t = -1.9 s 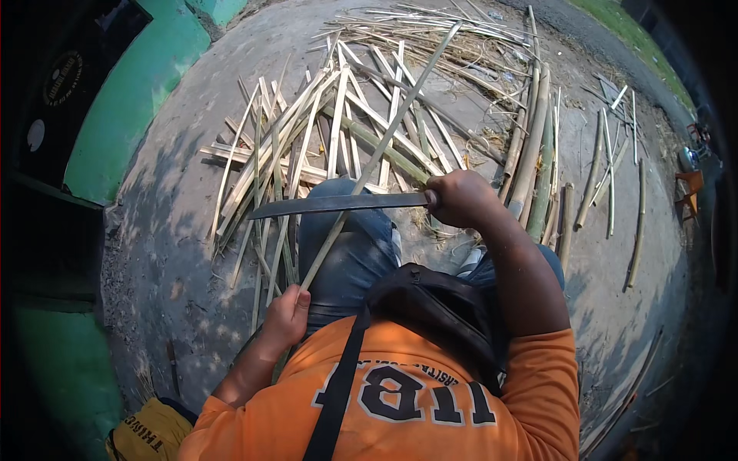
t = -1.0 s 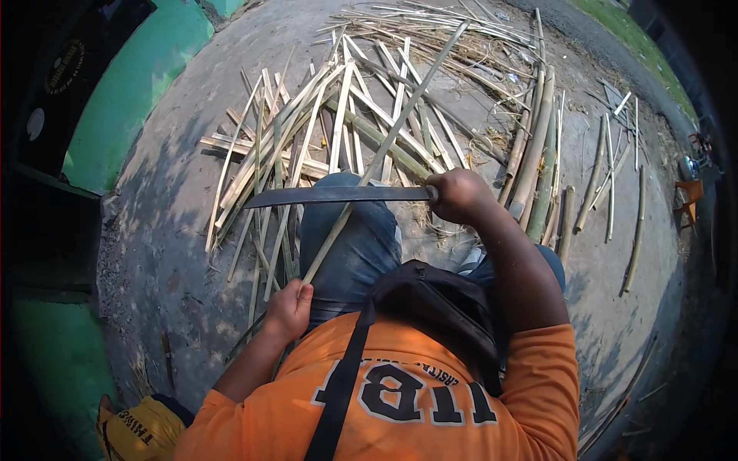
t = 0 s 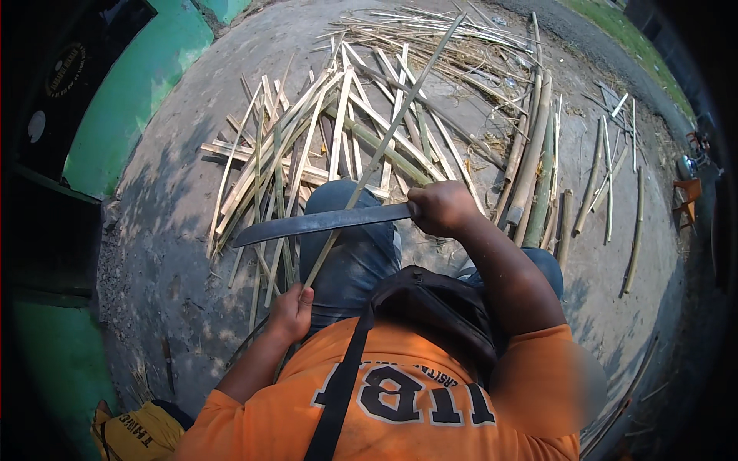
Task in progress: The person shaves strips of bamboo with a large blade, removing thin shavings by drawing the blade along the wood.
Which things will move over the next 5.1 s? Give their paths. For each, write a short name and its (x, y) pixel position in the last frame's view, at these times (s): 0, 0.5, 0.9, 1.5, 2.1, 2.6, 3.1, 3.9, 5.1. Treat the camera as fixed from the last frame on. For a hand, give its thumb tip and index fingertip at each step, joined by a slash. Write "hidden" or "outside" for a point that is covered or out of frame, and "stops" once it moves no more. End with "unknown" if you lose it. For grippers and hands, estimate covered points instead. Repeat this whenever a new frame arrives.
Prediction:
large machete: (339, 219) (336, 208) (339, 199) (337, 209) (345, 185) (337, 221) (342, 207) (354, 163) (348, 184)
right hand: (416, 203)/(424, 204) (416, 201)/(421, 202) (419, 195)/(424, 197) (414, 200)/(420, 199) (428, 190)/(435, 192) (416, 210)/(423, 208) (422, 200)/(430, 199) (434, 171)/(438, 174) (432, 176)/(437, 178)

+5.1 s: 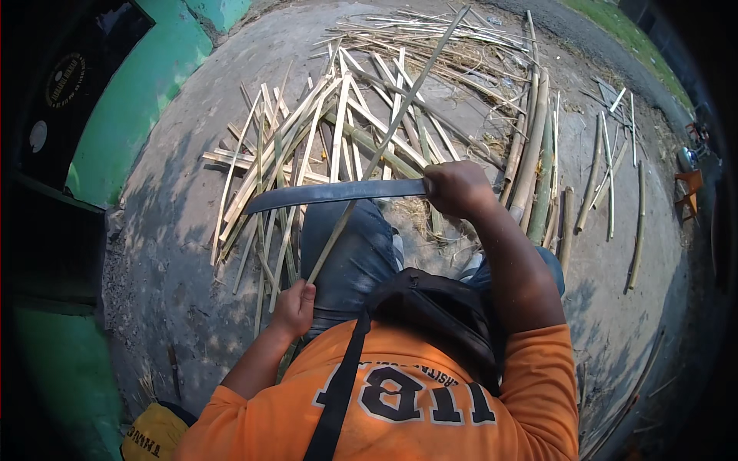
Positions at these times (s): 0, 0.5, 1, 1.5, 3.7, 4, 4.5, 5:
large machete: (349, 190) (350, 209) (405, 123) (371, 148) (436, 98) stops
long bamboo strip: (371, 167) (373, 165) (392, 141) (389, 141) (397, 137) (399, 136) (396, 130) (401, 126)
left hand: (314, 282)/(308, 295) (314, 284)/(308, 296) (312, 280)/(307, 290) (310, 280)/(306, 291) (301, 274)/(301, 288) (304, 272)/(303, 285) (298, 270)/(297, 286) (301, 266)/(299, 284)
right hand: (432, 180)/(436, 183) (425, 195)/(431, 194) (474, 157)/(475, 161) (450, 162)/(454, 165) (481, 144)/(485, 150) (481, 143)/(484, 148) (472, 148)/(479, 150) (472, 151)/(480, 152)

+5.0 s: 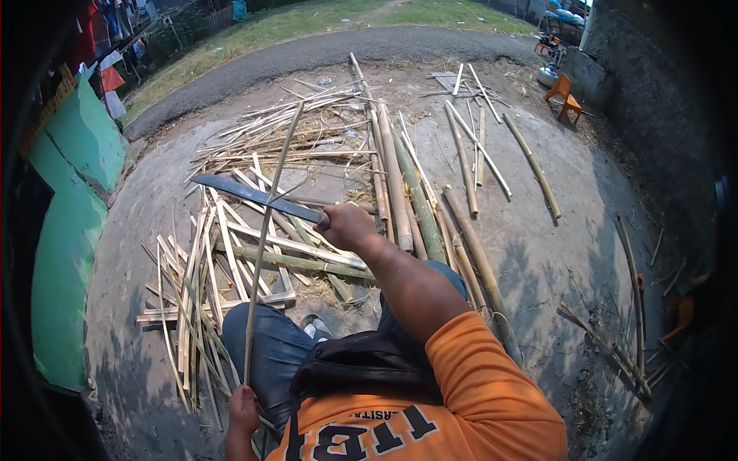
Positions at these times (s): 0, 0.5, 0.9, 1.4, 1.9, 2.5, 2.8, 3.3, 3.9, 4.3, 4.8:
large machete: (271, 201) (274, 202) (273, 201) (271, 201) (273, 200) (270, 201) (264, 212) (261, 263) stops
long bamboo strip: (263, 235) (265, 241) (264, 241) (265, 241) (266, 242) (262, 242) (260, 250) (263, 262) stops
left hand: (245, 383)/(256, 398) (246, 384)/(256, 398) (247, 385)/(255, 396) (246, 385)/(256, 398) (248, 386)/(256, 397) (244, 388)/(255, 400) (246, 407)/(259, 417) (247, 406)/(263, 418) stops
right hand: (320, 226)/(329, 222) (321, 226)/(330, 222) (322, 226)/(329, 222) (321, 228)/(328, 223) (321, 228)/(328, 224) (320, 226)/(326, 222) (321, 230)/(331, 224) (318, 260)/(325, 252) stops

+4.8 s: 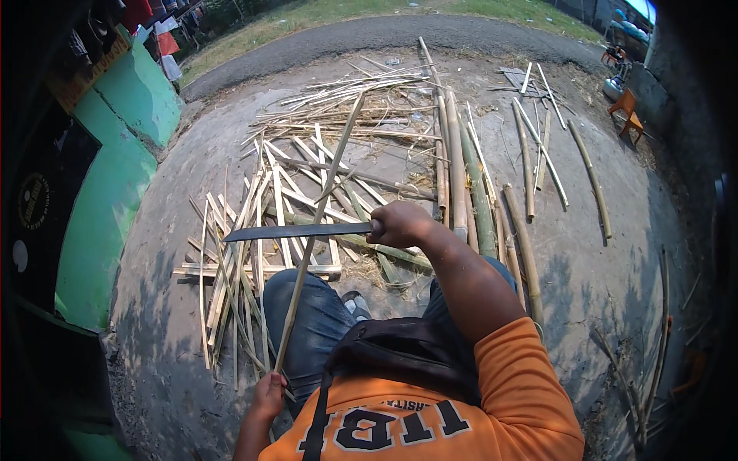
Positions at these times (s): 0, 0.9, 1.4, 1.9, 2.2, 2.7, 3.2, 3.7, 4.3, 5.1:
large machete: (314, 229) (313, 230) (312, 230) (310, 230) (310, 231) (321, 233) (327, 234) (313, 227) (323, 208) (307, 255)
long bamboo strip: (314, 230) (313, 230) (314, 230) (314, 229) (314, 230) (298, 241) (299, 251) (291, 230) (313, 245) (315, 241)
right hand: (374, 238)/(383, 229) (374, 235)/(383, 226) (374, 233)/(381, 226) (373, 234)/(380, 225) (373, 234)/(380, 226) (377, 237)/(381, 229) (380, 237)/(385, 227) (374, 233)/(384, 221) (385, 213)/(386, 211) (370, 232)/(373, 230)

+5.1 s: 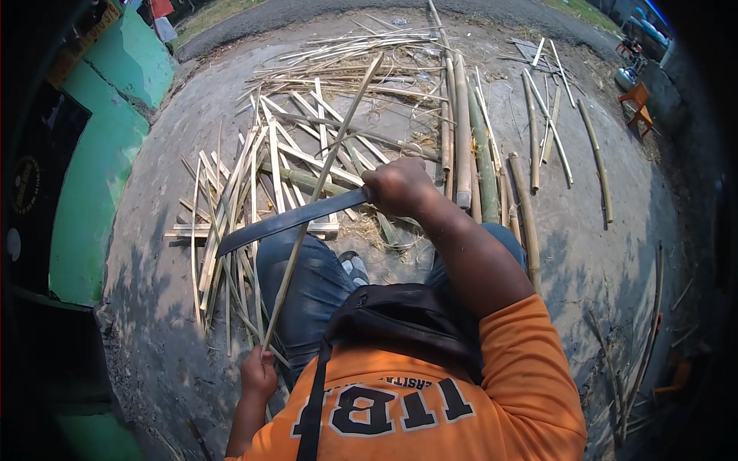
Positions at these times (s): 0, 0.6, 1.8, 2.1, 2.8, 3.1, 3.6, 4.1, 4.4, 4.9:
large machete: (304, 213) (325, 146) (315, 174) (314, 173) (313, 172) (312, 172) (312, 172) (309, 172) stops
long bamboo strip: (314, 198) (313, 197) (314, 189) (313, 188) (311, 188) (312, 188) (310, 188) (309, 184) stops
right hand: (375, 189)/(378, 188) (395, 159)/(398, 159) (393, 164)/(396, 163) (391, 165)/(395, 164) (391, 165)/(394, 164) (390, 165)/(393, 165) (386, 168)/(393, 164) (382, 172)/(390, 167) stops

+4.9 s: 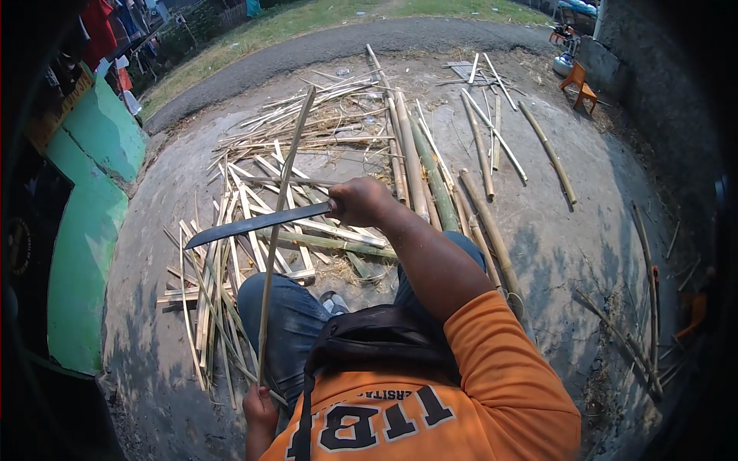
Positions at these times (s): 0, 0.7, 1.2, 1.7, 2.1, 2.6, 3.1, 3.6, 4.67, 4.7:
large machete: (271, 219) (281, 212) (282, 206) (308, 153) (275, 212) (289, 157) (326, 90) (396, 96) stops
left hand: (264, 384)/(268, 390) (265, 381)/(268, 384) (264, 379)/(267, 388) (265, 380)/(265, 386) (267, 378)/(268, 381) (266, 379)/(270, 384) (265, 380)/(267, 384) (264, 378)/(262, 379) (255, 376)/(252, 375) (254, 376)/(251, 376)
right hand: (332, 208)/(343, 203) (344, 198)/(351, 196) (343, 201)/(346, 199) (360, 175)/(367, 178) (340, 198)/(343, 198) (349, 177)/(365, 175) (352, 158)/(368, 162) (381, 129)/(373, 146) (378, 134)/(370, 133) (377, 135)/(369, 134)

